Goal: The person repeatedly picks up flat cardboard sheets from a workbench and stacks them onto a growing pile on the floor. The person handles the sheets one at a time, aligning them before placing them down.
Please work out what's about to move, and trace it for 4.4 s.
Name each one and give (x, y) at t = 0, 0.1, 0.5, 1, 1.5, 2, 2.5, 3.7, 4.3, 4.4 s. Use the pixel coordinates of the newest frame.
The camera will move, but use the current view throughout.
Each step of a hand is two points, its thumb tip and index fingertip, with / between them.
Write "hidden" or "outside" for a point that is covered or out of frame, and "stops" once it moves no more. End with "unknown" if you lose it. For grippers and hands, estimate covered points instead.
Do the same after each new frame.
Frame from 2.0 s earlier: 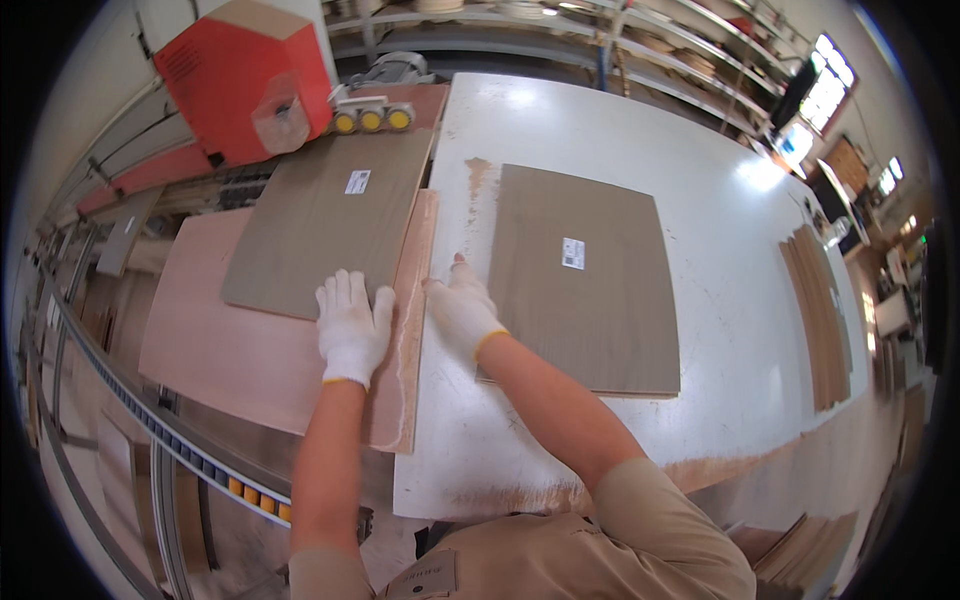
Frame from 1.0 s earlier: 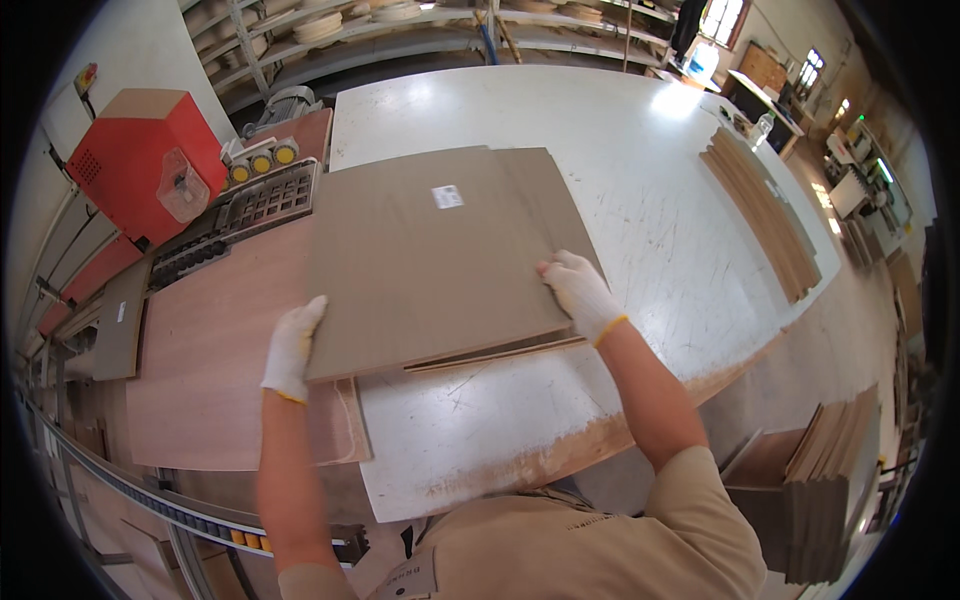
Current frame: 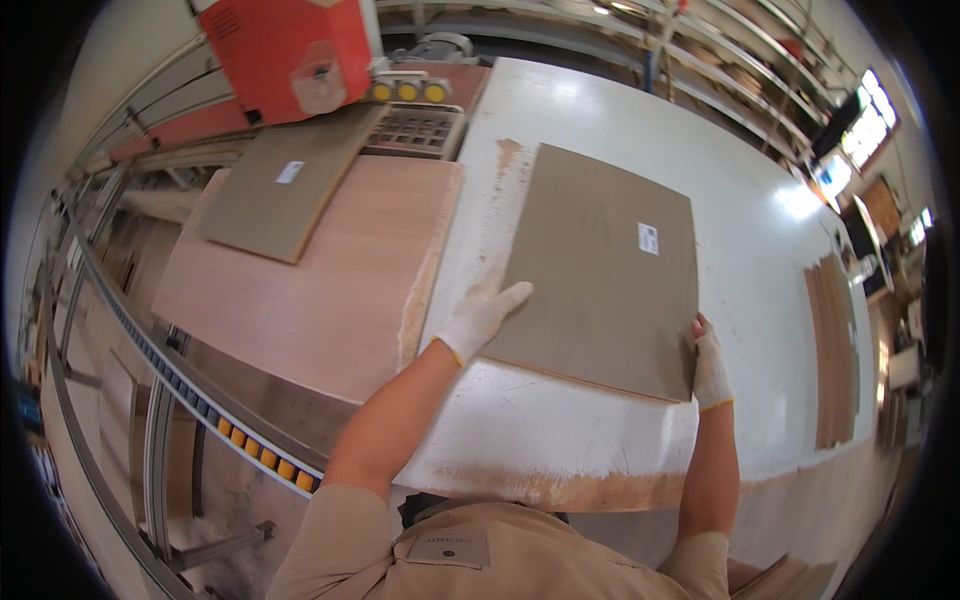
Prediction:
grey-brown labelled board: (288, 183) (288, 183) (304, 187) (363, 201) (458, 207) (614, 274) (618, 279) (620, 492) outside outside
left hand: (528, 286)/(506, 251) (525, 281)/(509, 254) (356, 221)/(340, 228) (328, 213)/(314, 204) (352, 229)/(357, 251) (505, 295)/(469, 287) (515, 313)/(497, 277) (567, 525)/(543, 504) outside/(561, 597) outside
right hand: (694, 324)/(692, 312) (692, 326)/(697, 315) (571, 306)/(572, 267) (453, 246)/(457, 250) (576, 250)/(588, 256) (691, 338)/(704, 324) (689, 332)/(691, 316) (639, 275)/(642, 268) (600, 393)/(572, 386) (604, 433)/(568, 436)

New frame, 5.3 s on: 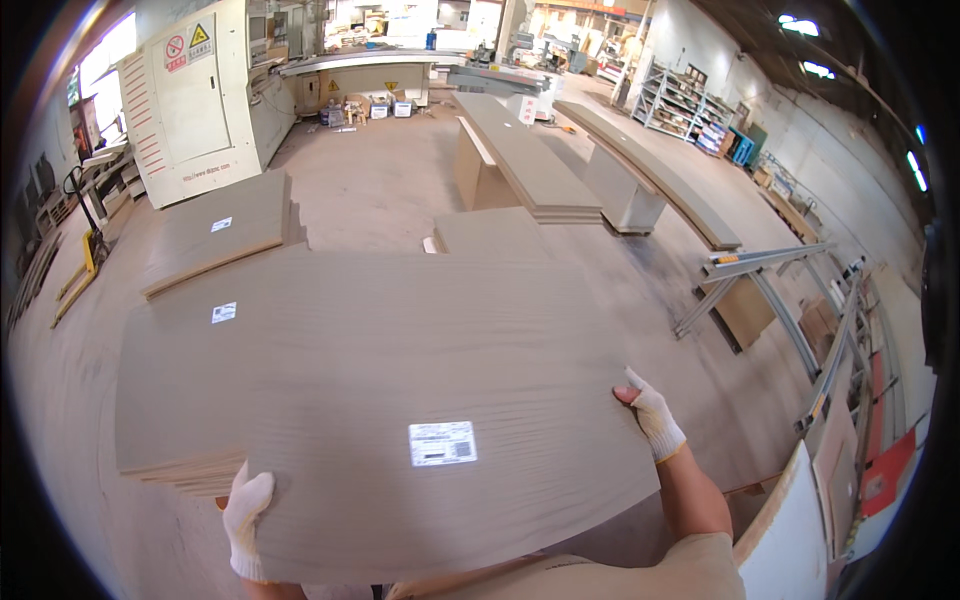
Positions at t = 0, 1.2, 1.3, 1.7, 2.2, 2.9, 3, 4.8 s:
grey-brown labelled board: (435, 405) (219, 379) (206, 376) (205, 326) (216, 230) (243, 215) (222, 211) hidden
left hand: (256, 477)/(277, 445) (111, 414)/(129, 406) (101, 411)/(116, 397) (104, 359)/(114, 359) (130, 247)/(139, 247) (144, 227)/(157, 234) (141, 241)/(157, 244) unknown
right hand: (611, 387)/(621, 366) (396, 396)/(420, 362) (392, 393)/(417, 367) (371, 319)/(396, 300) (322, 191)/(322, 204) (324, 157)/(327, 166) (329, 173)/(328, 182) (590, 510)/(605, 502)

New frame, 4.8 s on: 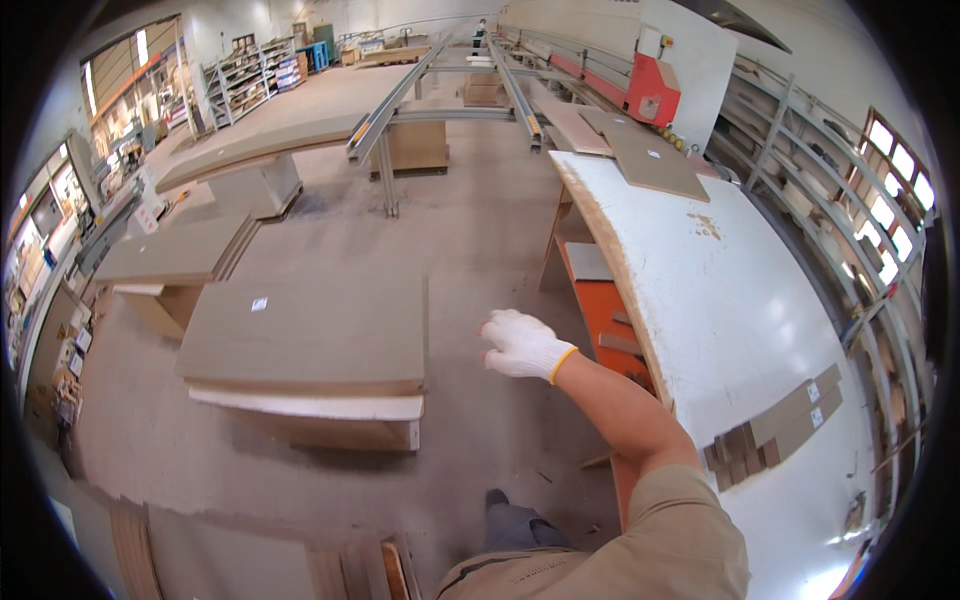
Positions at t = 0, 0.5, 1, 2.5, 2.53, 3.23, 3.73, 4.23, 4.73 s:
grey-brown labelled board: (660, 168) (660, 168) (660, 168) (665, 215) (666, 219) (697, 224) hidden hidden hidden
grey-brown labelled board: (615, 126) (615, 126) (615, 126) (615, 126) (615, 126) (653, 167) (665, 200) (673, 215) (676, 238)
right hand: (487, 358)/(487, 342) (654, 317)/(661, 309) (680, 317)/(687, 309) (664, 236)/(676, 231) (665, 240)/(677, 235) (660, 222)/(672, 229) (661, 264)/(677, 267) (673, 267)/(688, 273) (687, 249)/(698, 251)

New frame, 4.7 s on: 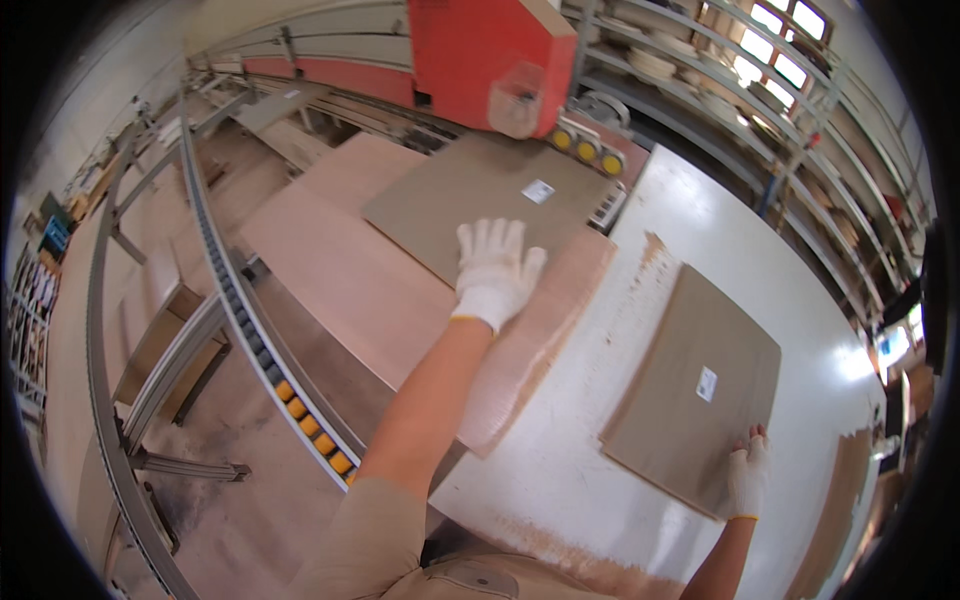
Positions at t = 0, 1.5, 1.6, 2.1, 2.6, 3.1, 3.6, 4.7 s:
grey-brown labelled board: (487, 207) (725, 395) (723, 395) (712, 391) (705, 401) (705, 401) (705, 401) hidden
grey-brown labelled board: (278, 105) (278, 105) (278, 105) (278, 105) (451, 193) (505, 241) (582, 304) (751, 417)
left hand: (546, 270)/(526, 248) (643, 407)/(621, 417) (642, 412)/(614, 411) (658, 419)/(643, 370) (531, 248)/(499, 226) (598, 330)/(575, 323) (542, 270)/(539, 298) (656, 365)/(648, 348)
right hand: (748, 451)/(754, 428) (754, 462)/(751, 463) (754, 455)/(751, 458) (749, 454)/(746, 451) (745, 423)/(755, 406) (611, 292)/(608, 289) (715, 340)/(715, 344) (753, 435)/(762, 424)

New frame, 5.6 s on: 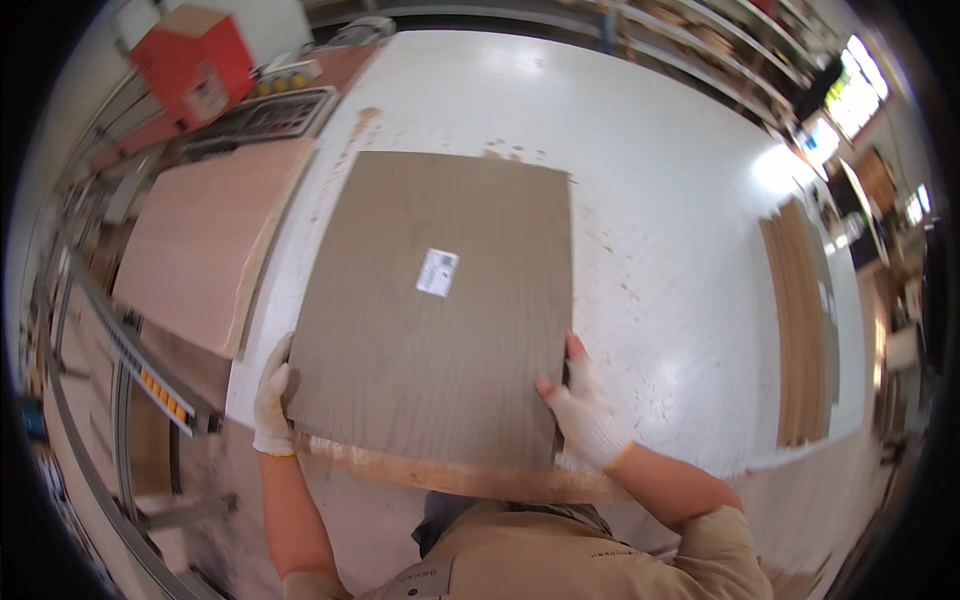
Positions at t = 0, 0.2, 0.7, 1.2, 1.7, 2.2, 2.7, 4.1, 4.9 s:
grey-brown labelled board: (438, 307) (430, 346) (408, 385) (430, 490) (443, 582) outside hidden hidden hidden
left hand: (285, 364)/(291, 330) (229, 452)/(231, 430) (447, 477)/(431, 468) (426, 558)/(407, 524) outside outside unknown
right hand: (544, 382)/(566, 335) (608, 254)/(606, 217) (456, 206)/(461, 205) (508, 285)/(495, 265) (452, 344)/(426, 336) outside outside unknown

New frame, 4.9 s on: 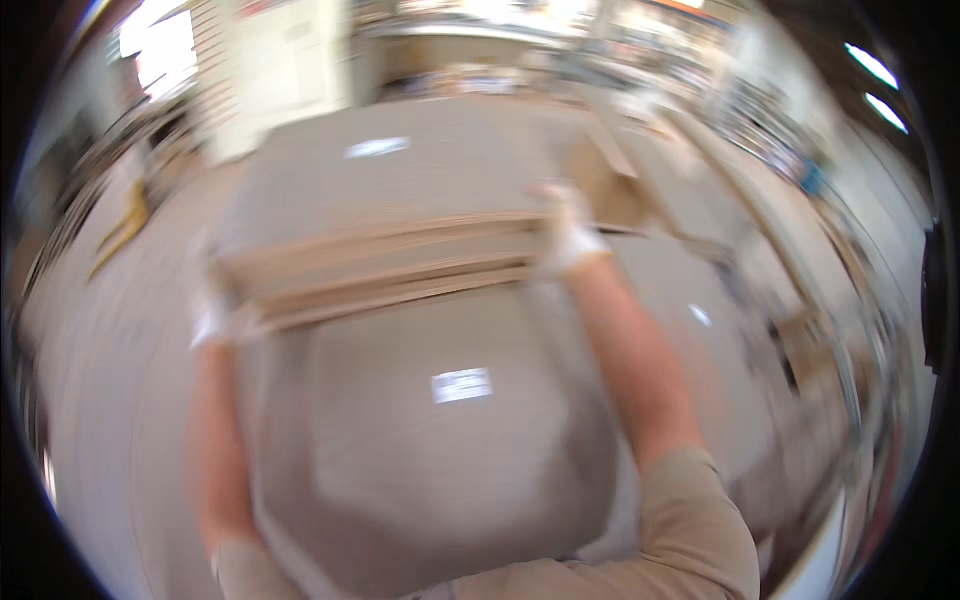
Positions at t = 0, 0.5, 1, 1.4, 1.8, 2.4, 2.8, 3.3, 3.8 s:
grey-brown labelled board: (387, 177) (437, 154) stops
right hand: (538, 190)/(529, 189) (644, 334)/(653, 289) unknown

